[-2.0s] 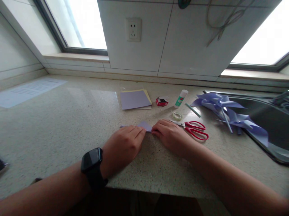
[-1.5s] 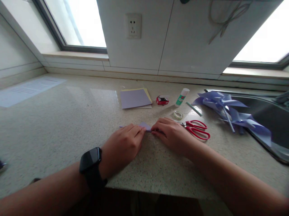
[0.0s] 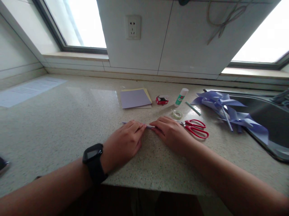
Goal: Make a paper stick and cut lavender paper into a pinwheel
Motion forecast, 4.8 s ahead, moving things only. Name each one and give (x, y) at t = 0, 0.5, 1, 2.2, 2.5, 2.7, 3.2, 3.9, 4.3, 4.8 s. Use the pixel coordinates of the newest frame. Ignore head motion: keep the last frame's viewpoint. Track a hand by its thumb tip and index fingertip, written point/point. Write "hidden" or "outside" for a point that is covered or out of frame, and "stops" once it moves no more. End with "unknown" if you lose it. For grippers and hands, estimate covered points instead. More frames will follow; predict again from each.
rolled lavender paper stick: (148, 127) (148, 126) (148, 129) (149, 130) (151, 134) (150, 136) (146, 132) (150, 132) (144, 125) (145, 131)
left hand: (142, 138)/(148, 127) (141, 137)/(148, 125) (144, 131)/(146, 132) (148, 134)/(146, 137) (154, 136)/(152, 143) (153, 140)/(152, 144) (150, 140)/(147, 139) (153, 138)/(153, 138) (142, 129)/(143, 133) (142, 133)/(142, 138)
right hand: (153, 128)/(150, 129) (153, 127)/(150, 127) (152, 127)/(153, 129) (155, 127)/(151, 128) (160, 130)/(154, 129) (159, 132)/(151, 132) (160, 120)/(160, 116) (149, 127)/(149, 129) (156, 121)/(160, 107) (154, 128)/(148, 125)

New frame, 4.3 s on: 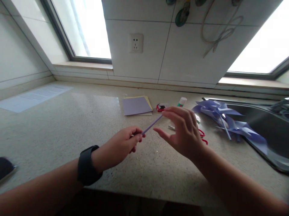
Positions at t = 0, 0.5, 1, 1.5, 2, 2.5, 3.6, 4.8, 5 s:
rolled lavender paper stick: (144, 132) (145, 138) (147, 139) (145, 140) (145, 143) (147, 148) (142, 141) (140, 134) (140, 133)
small roll of clear tape: (177, 122) (177, 122) (177, 122) (177, 122) (177, 122) hidden (179, 120) (151, 132) (150, 134)
left hand: (142, 136)/(143, 140) (142, 140)/(142, 145) (139, 145)/(144, 147) (148, 143)/(147, 151) (148, 145)/(144, 152) (150, 147)/(149, 155) (145, 140)/(144, 144) (143, 139)/(144, 138) (143, 138)/(144, 138)
right hand: (155, 129)/(159, 116) (154, 135)/(149, 133) (152, 139)/(147, 136) (152, 137)/(149, 140) (151, 140)/(149, 142) (155, 146)/(148, 144) (175, 123)/(175, 120) (158, 137)/(154, 128) (154, 143)/(152, 136)

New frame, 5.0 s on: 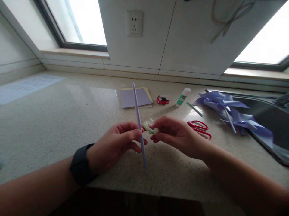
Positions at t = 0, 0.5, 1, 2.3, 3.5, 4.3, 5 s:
rolled lavender paper stick: (140, 127) (144, 130) (143, 130) (145, 132) (145, 135) (138, 128) (136, 124)
small roll of clear tape: (151, 128) (151, 131) (154, 129) (171, 124) (163, 121) (160, 123) (154, 129)
left hand: (144, 132)/(144, 132) (146, 138)/(147, 137) (147, 138)/(149, 137) (148, 139)/(149, 138) (149, 139)/(150, 140) (145, 132)/(142, 131) (144, 131)/(143, 131)
right hand: (155, 138)/(153, 130) (152, 140)/(153, 138) (156, 138)/(150, 137) (180, 132)/(166, 128) (154, 134)/(151, 124) (155, 128)/(160, 131) (146, 141)/(147, 149)

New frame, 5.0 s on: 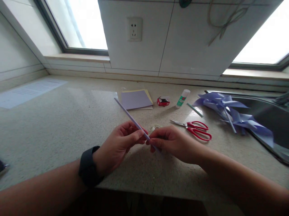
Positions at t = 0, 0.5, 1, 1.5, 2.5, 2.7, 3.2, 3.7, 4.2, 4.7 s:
rolled lavender paper stick: (138, 125) (141, 124) (140, 126) (140, 128) (142, 129) (145, 129) (147, 139) (147, 138) (147, 145) (153, 152)
small roll of clear tape: (155, 129) (155, 129) (155, 129) (155, 129) (155, 129) (155, 129) (155, 129) (155, 129) (157, 128) (154, 137)
left hand: (145, 132)/(144, 132) (146, 131)/(145, 131) (146, 131)/(146, 132) (146, 131)/(146, 130) (150, 133)/(149, 140) (151, 153)/(141, 162) (143, 146)/(150, 146) (142, 143)/(147, 141) (146, 147)/(149, 147) (149, 154)/(154, 153)
right hand: (147, 142)/(149, 150) (147, 142)/(150, 145) (147, 139)/(150, 141) (147, 137)/(152, 140) (150, 134)/(151, 134) (153, 133)/(154, 133) (152, 142)/(153, 145) (153, 136)/(154, 139) (157, 134)/(157, 132) (160, 141)/(160, 133)

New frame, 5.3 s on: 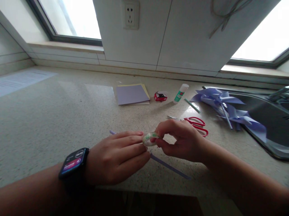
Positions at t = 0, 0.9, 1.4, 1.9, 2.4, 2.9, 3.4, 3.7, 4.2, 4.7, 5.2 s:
small roll of clear tape: (150, 139) (153, 142) (154, 133) (153, 144) (151, 143) (151, 140) (152, 143) (152, 144) stops
right hand: (157, 142)/(160, 140) (158, 145)/(158, 145) (158, 139)/(159, 139) (153, 152)/(156, 150) (155, 148)/(157, 150) (157, 145)/(153, 141) (160, 146)/(157, 154) (158, 148)/(152, 151) (157, 150)/(160, 155) (160, 151)/(158, 156) (157, 151)/(156, 156)

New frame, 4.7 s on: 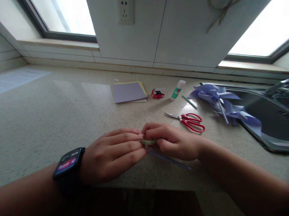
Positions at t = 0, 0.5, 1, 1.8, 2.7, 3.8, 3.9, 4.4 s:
right hand: (156, 147)/(155, 153) (153, 148)/(152, 153) (157, 146)/(159, 150) (151, 146)/(156, 150) (159, 146)/(156, 152) (155, 145)/(156, 150) (152, 142)/(154, 148) (156, 143)/(155, 150)

